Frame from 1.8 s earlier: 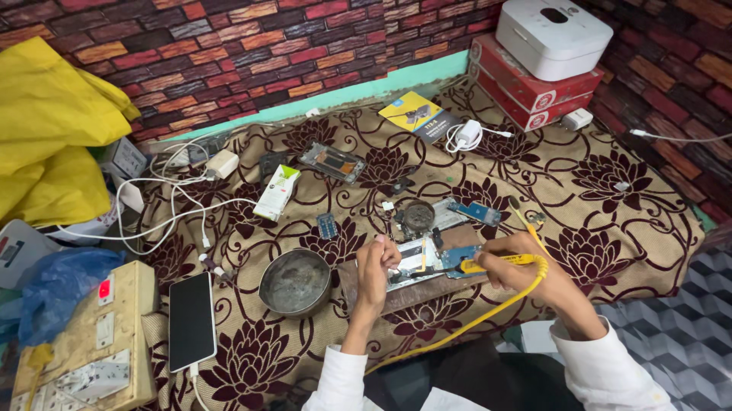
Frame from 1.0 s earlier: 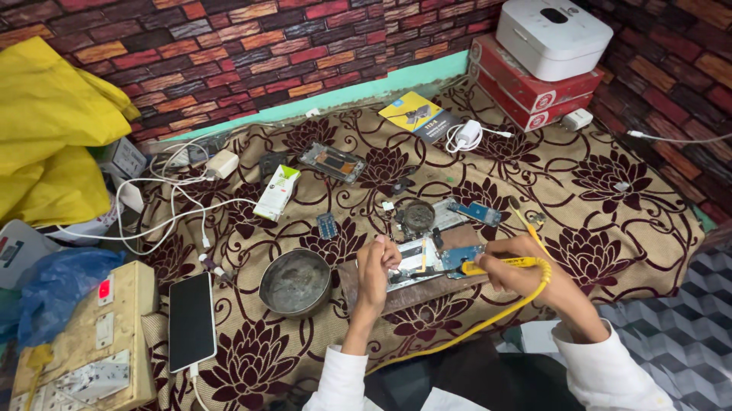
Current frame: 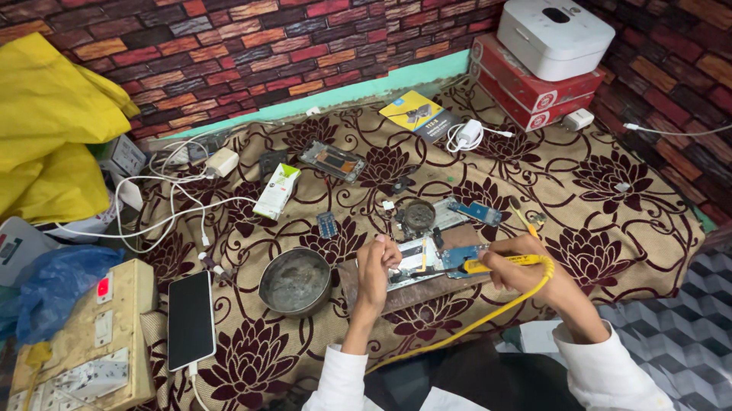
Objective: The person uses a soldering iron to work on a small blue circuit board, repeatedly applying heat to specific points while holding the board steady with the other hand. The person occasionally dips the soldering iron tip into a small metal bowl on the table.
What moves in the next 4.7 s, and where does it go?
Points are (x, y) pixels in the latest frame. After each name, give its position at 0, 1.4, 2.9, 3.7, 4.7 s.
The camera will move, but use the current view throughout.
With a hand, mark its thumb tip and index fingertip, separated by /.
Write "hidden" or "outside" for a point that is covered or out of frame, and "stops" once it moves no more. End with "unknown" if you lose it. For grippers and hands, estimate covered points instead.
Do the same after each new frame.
right hand: (485, 258)/(486, 271) (483, 276)/(487, 284) (475, 282)/(474, 267) (474, 275)/(477, 276) (479, 262)/(489, 280)

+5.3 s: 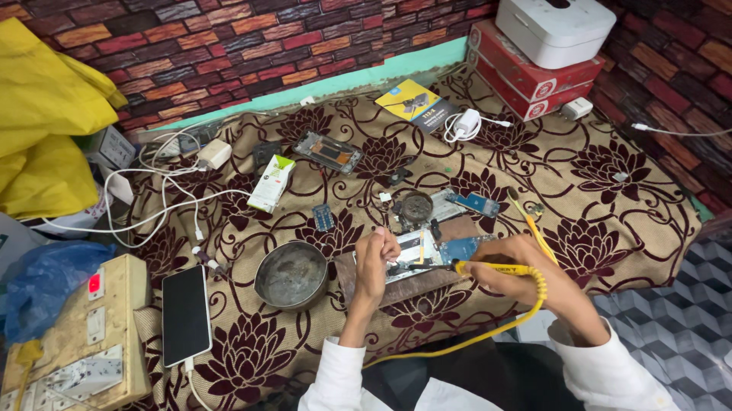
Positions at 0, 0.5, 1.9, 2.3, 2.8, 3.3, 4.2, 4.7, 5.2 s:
yellow soldering iron: (471, 267) (472, 268) (472, 268) (472, 265) (474, 260) (471, 260) (461, 240) (478, 257) (477, 265)
right hand: (474, 275)/(475, 270) (474, 275)/(477, 275) (471, 278)/(474, 269) (477, 262)/(476, 266) (483, 260)/(484, 263) (481, 260)/(476, 256) (468, 247)/(463, 238) (486, 258)/(482, 258) (485, 267)/(481, 273)

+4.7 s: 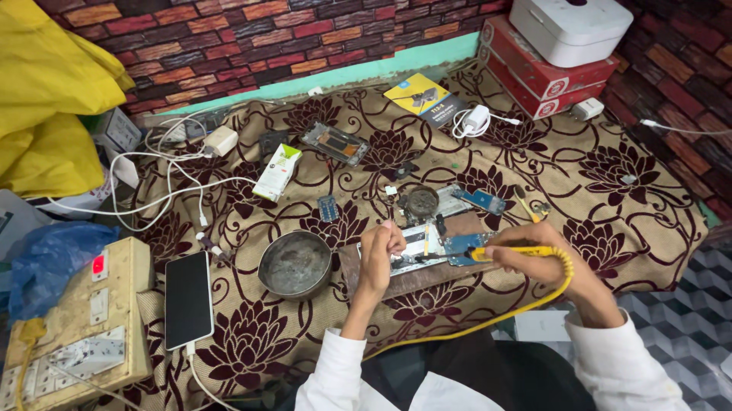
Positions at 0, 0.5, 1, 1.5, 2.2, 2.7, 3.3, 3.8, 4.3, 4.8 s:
yellow soldering iron: (485, 253) (484, 262) (483, 266) stops
right hand: (493, 255)/(488, 255) (492, 264)/(487, 270) (491, 265)/(490, 274) (488, 262)/(493, 279) (487, 276)/(488, 280) (491, 268)/(496, 282) (488, 276)/(485, 278) (492, 264)/(493, 274) (486, 278)/(484, 279) (486, 268)/(491, 278)

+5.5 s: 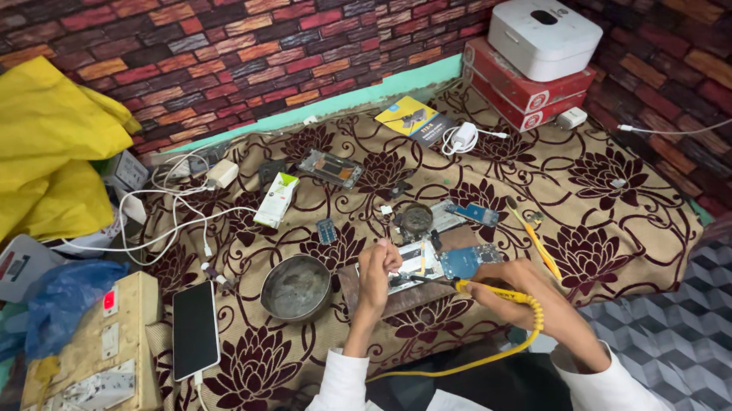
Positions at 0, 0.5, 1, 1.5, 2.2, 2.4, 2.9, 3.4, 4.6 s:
right hand: (471, 291)/(477, 284) (474, 298)/(478, 279) (476, 294)/(481, 275) (476, 293)/(470, 289) (475, 279)/(477, 280) (475, 288)/(475, 285) (473, 288)/(475, 286) (478, 273)/(482, 275) (478, 278)/(481, 290)

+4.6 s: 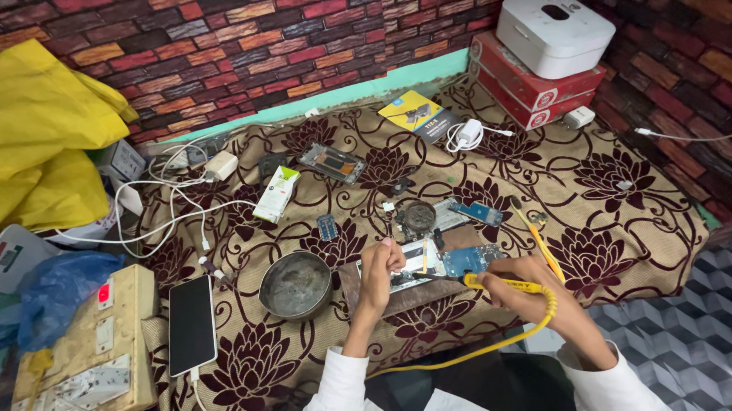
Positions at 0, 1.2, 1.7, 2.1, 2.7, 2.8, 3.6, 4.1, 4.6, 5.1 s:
yellow soldering iron: (478, 281) (475, 287) (474, 287) (475, 286) (475, 287) (475, 286) (471, 289) (468, 293) stops
right hand: (483, 277)/(485, 289) (483, 283)/(483, 289) (483, 284)/(479, 284) (480, 277)/(481, 294) (480, 277)/(483, 292) (481, 279)/(483, 292) (476, 295)/(474, 293) (472, 293)/(472, 284) (472, 292)/(473, 283) (464, 295)/(466, 286)

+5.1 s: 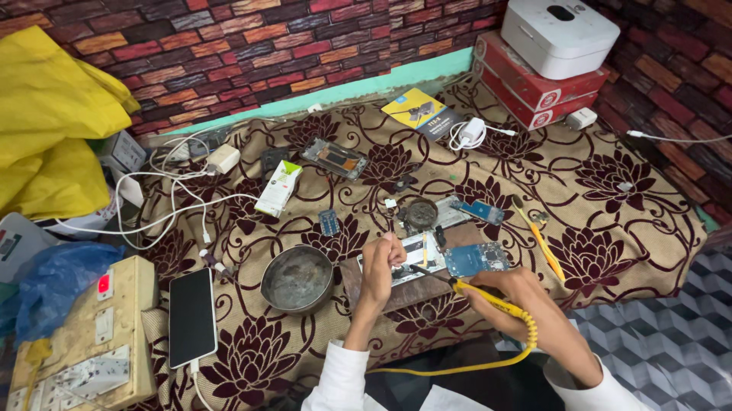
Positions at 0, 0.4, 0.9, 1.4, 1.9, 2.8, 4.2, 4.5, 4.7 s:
yellow soldering iron: (465, 289) (474, 282) (476, 271) (473, 263) (474, 264) (481, 285) stops
right hand: (467, 293)/(468, 284) (480, 288)/(480, 284) (485, 282)/(481, 265) (475, 265)/(486, 276) (482, 269)/(478, 268) (490, 286)/(486, 282) (490, 283)/(492, 291) (488, 287)/(484, 289) (487, 293)/(478, 281)

